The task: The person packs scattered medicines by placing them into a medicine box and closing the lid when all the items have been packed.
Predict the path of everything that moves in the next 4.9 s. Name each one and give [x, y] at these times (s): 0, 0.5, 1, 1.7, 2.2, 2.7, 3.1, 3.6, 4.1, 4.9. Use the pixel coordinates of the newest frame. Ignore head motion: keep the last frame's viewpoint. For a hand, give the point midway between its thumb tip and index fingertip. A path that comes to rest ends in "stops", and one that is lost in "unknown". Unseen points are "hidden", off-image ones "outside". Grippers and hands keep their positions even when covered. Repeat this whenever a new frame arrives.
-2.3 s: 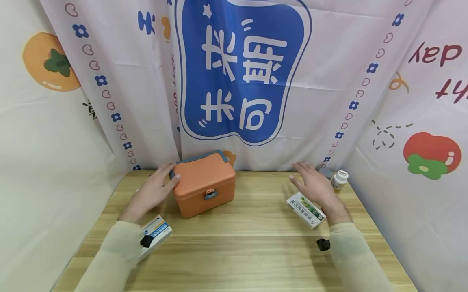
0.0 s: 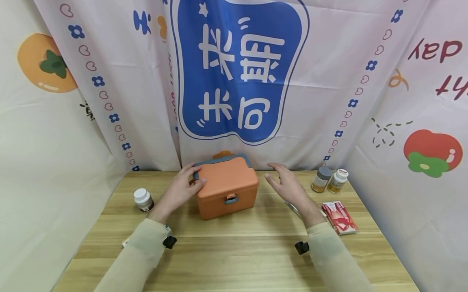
orange medicine box with hinged lid: [227, 190] [234, 191] stops
right hand: [260, 169] [255, 169] [254, 170] [257, 171] [258, 171] [261, 173] [262, 174] [261, 175] [263, 179] [262, 179]

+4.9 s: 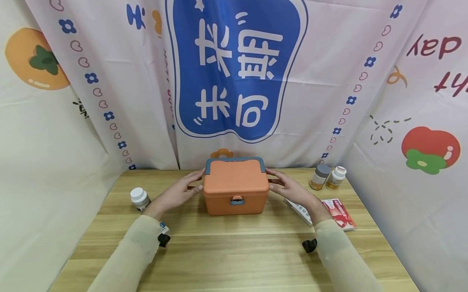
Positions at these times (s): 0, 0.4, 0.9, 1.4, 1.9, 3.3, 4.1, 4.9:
orange medicine box with hinged lid: [235, 189] [235, 189] [236, 189] [236, 189] [236, 189] [236, 189] [236, 194] [236, 199]
left hand: [198, 177] [198, 176] [197, 176] [197, 174] [198, 168] [201, 160] stops
right hand: [260, 177] [260, 177] [260, 177] [260, 174] [259, 167] [258, 159] stops

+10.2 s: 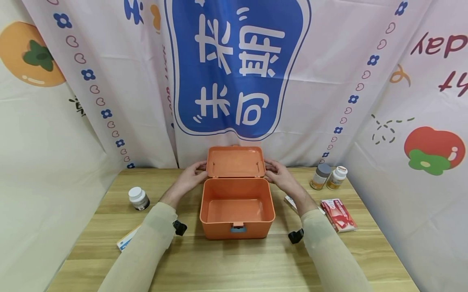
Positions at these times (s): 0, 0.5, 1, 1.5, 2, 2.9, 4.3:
left hand: [202, 167] [202, 168] [202, 168] [202, 170] [200, 171] [183, 168] [129, 171]
right hand: [258, 165] [257, 166] [258, 167] [257, 168] [258, 171] [259, 177] [257, 177]

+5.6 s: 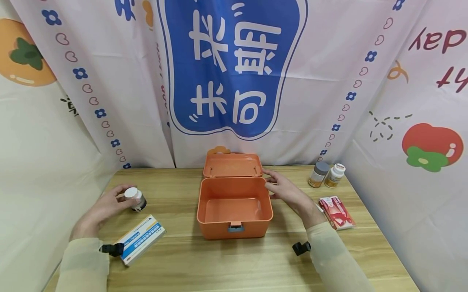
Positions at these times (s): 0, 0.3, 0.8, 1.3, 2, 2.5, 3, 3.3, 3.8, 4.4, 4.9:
dark pill bottle with white cap: [135, 199] [136, 199] [141, 194] [151, 190] [166, 183] [177, 178] [188, 176] [194, 176] [205, 178] [212, 183] [217, 188]
left hand: [130, 192] [130, 192] [134, 188] [145, 184] [161, 177] [172, 172] [183, 170] [189, 170] [200, 172] [210, 179] [214, 186]

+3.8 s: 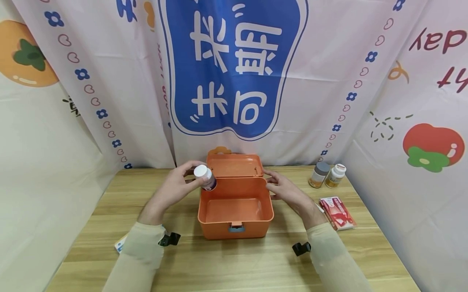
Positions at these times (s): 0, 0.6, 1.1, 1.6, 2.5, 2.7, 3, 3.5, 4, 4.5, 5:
dark pill bottle with white cap: [205, 178] [213, 183] [217, 188] [219, 192] [218, 197] stops
left hand: [201, 172] [210, 179] [215, 186] [216, 192] [214, 197] [213, 198] [212, 199] [210, 195] [208, 192] [210, 189] [205, 185]

